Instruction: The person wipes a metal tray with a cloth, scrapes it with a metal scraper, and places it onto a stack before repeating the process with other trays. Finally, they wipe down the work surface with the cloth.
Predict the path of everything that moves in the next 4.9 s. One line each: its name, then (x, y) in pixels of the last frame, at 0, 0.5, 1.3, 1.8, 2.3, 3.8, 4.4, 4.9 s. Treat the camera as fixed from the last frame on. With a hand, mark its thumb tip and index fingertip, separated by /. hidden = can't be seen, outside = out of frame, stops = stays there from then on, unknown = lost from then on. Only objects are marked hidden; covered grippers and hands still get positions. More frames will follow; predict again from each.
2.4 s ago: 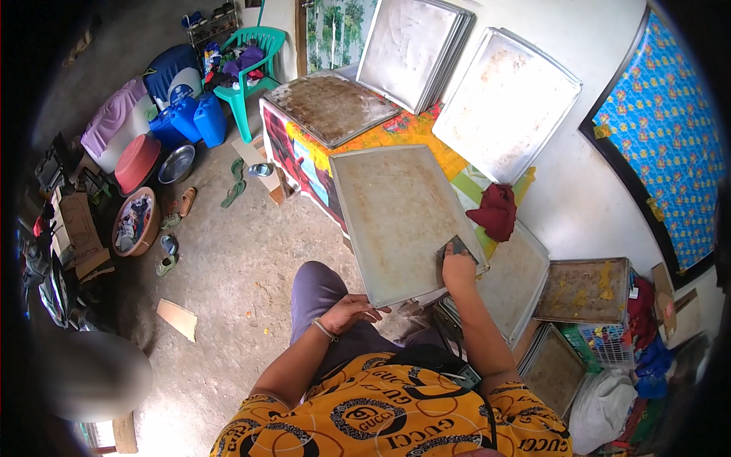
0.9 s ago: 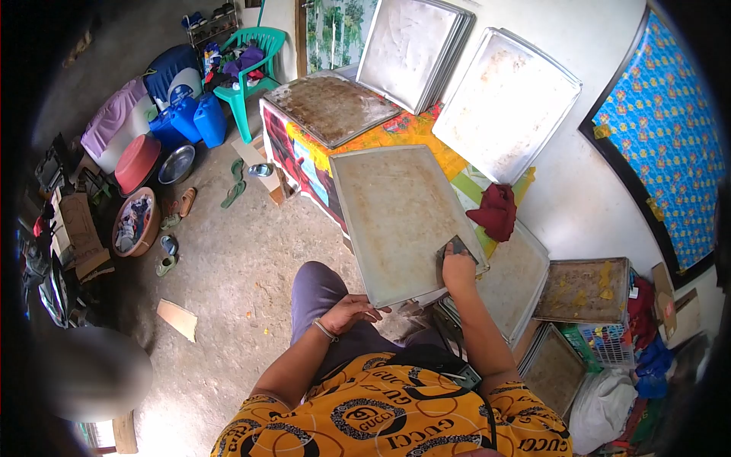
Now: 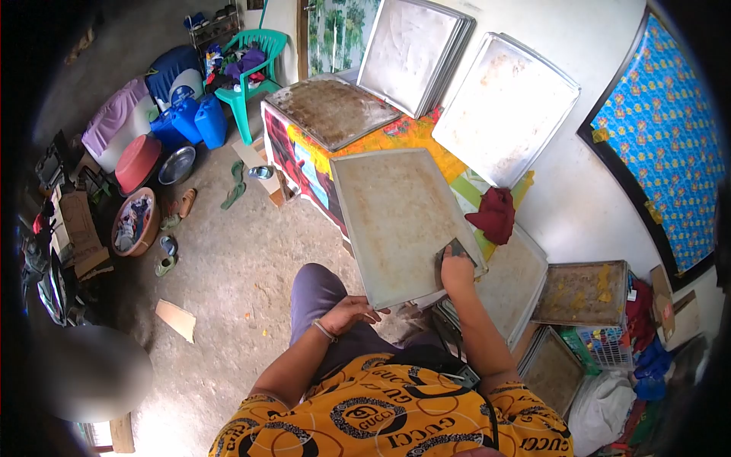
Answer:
stained metal tray: (403, 222) (404, 222) (414, 222) (413, 216) (411, 213) (404, 208) stops
flat metal scraper: (456, 251) (456, 251) (494, 213) (494, 188) (391, 288) (386, 281) (390, 291) (379, 257)
left hand: (370, 307)/(382, 308) (370, 307)/(382, 308) (375, 303)/(381, 285) (366, 286)/(373, 268) (359, 263)/(379, 257) (359, 271)/(373, 257) (360, 268)/(372, 257) (357, 266)/(374, 258)
right hand: (447, 259)/(452, 249) (449, 260)/(451, 247) (497, 210)/(498, 211) (495, 192)/(498, 186) (404, 303)/(383, 290) (399, 297)/(381, 279) (404, 307)/(383, 288) (388, 257)/(375, 242)

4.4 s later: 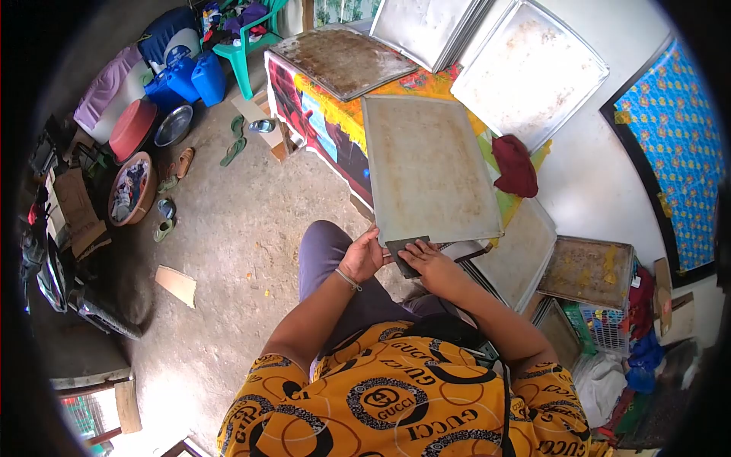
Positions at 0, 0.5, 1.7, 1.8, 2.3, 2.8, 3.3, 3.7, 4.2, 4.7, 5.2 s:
flat metal scraper: (409, 254) (397, 216) (409, 245) (417, 249) (446, 251) stops
right hand: (423, 272)/(402, 251) (408, 217)/(393, 200) (425, 261)/(405, 242) (435, 264)/(413, 244) (461, 270)/(444, 251) (462, 270)/(442, 249) (462, 262)/(442, 247) stops

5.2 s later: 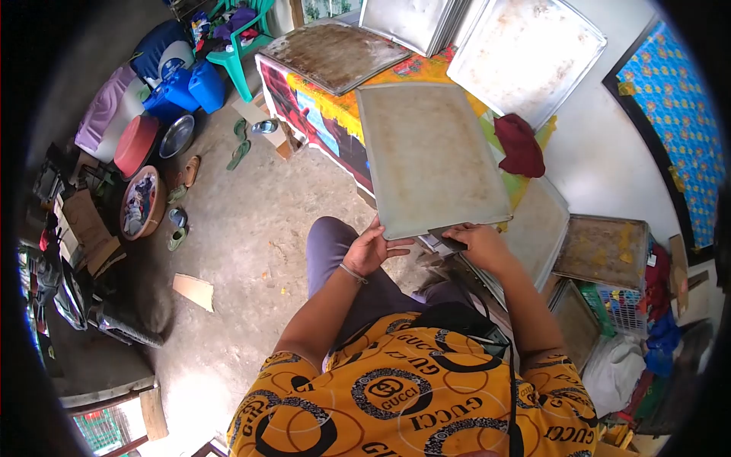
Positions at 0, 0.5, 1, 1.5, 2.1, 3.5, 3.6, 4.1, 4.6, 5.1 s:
left hand: (384, 226)/(396, 209) (383, 226)/(395, 209) (383, 226)/(395, 209) (383, 227)/(394, 208) (383, 227)/(394, 209) (390, 234)/(403, 222) stops

